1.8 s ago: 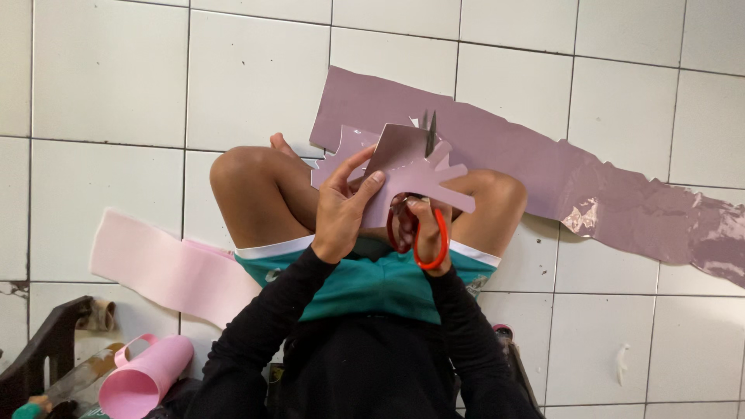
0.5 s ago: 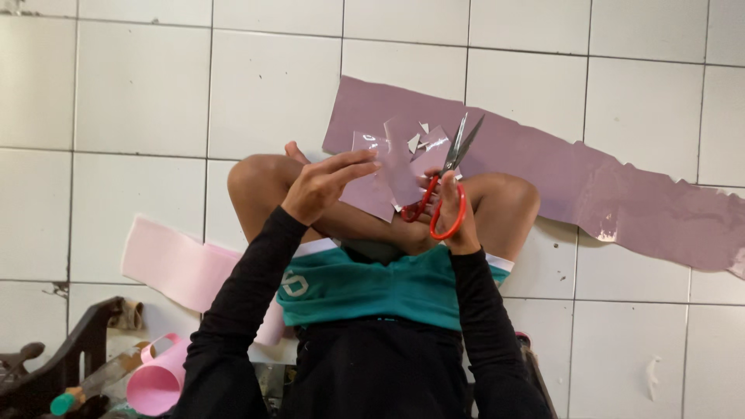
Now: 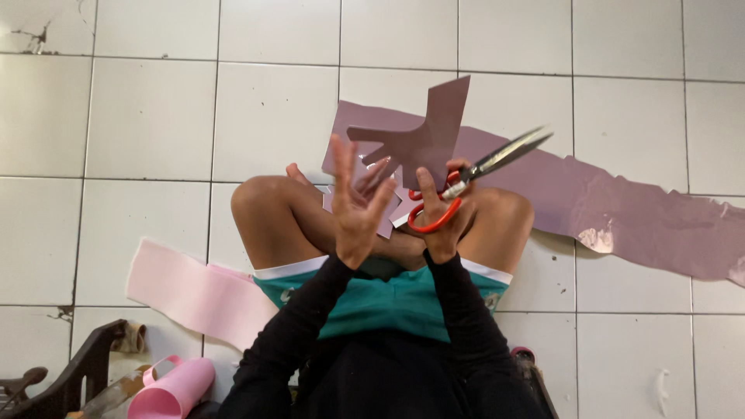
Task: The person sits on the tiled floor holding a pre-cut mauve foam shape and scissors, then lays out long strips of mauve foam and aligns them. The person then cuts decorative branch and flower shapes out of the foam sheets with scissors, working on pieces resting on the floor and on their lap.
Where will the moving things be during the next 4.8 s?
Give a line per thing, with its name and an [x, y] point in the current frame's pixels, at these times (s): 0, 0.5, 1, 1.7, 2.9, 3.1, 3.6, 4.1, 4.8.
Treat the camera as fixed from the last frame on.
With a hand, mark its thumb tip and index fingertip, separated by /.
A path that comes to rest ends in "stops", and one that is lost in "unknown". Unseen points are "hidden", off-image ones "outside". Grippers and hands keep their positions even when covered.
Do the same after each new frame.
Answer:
red-handled scissors: [461, 183] [400, 221] [401, 215] [407, 220] [405, 219] [410, 211] [414, 220] [413, 221] [433, 207]
mauve branch-shaped foam cutout: [421, 140] [366, 111] [382, 127] [386, 138] [379, 159] [376, 171] [391, 176] [348, 166] [383, 198]
left hand: [391, 190]/[355, 146] [362, 148]/[342, 114] [376, 167]/[357, 131] [359, 144]/[347, 98] [373, 169]/[369, 162] [369, 174]/[366, 171] [381, 185]/[385, 181] [353, 166]/[357, 164] [383, 201]/[372, 181]
right hand: [420, 176]/[444, 167] [392, 226]/[387, 218] [387, 214]/[382, 204] [393, 222]/[393, 220] [404, 225]/[406, 249] [409, 222]/[416, 250] [407, 215]/[400, 225] [403, 227]/[393, 218] [408, 213]/[408, 210]

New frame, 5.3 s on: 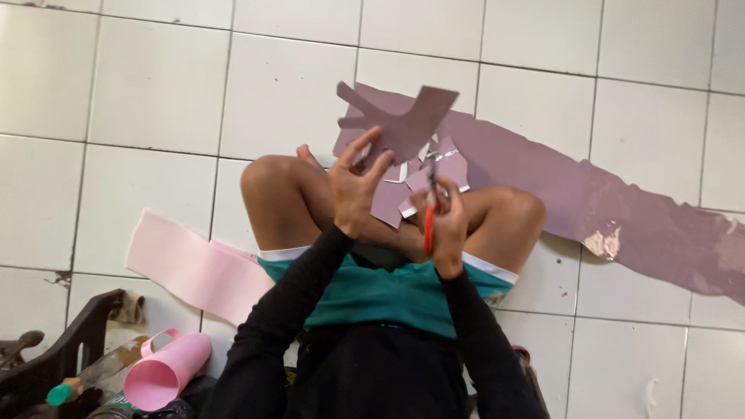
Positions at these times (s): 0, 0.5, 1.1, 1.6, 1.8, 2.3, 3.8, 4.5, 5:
red-handled scissors: [432, 196] [418, 209] [424, 214] [424, 209] [426, 212] [428, 210] [436, 209] [448, 192] [420, 210]
mauve branch-shaped foam cutout: [396, 128] [398, 131] [402, 137] [411, 167] [412, 168] [409, 169] [420, 181] [403, 140] [397, 137]
left hand: [392, 157]/[379, 129] [394, 163]/[381, 132] [394, 160]/[356, 114] [395, 175]/[358, 118] [397, 175]/[372, 125] [383, 184]/[385, 169] [415, 179]/[416, 168] [402, 164]/[394, 139] [399, 164]/[388, 136]
right hand: [415, 197]/[427, 183] [408, 211]/[399, 201] [409, 216]/[408, 221] [418, 215]/[404, 207] [418, 218]/[414, 232] [425, 220]/[428, 246] [440, 204]/[422, 209] [427, 189]/[426, 185] [411, 211]/[403, 203]

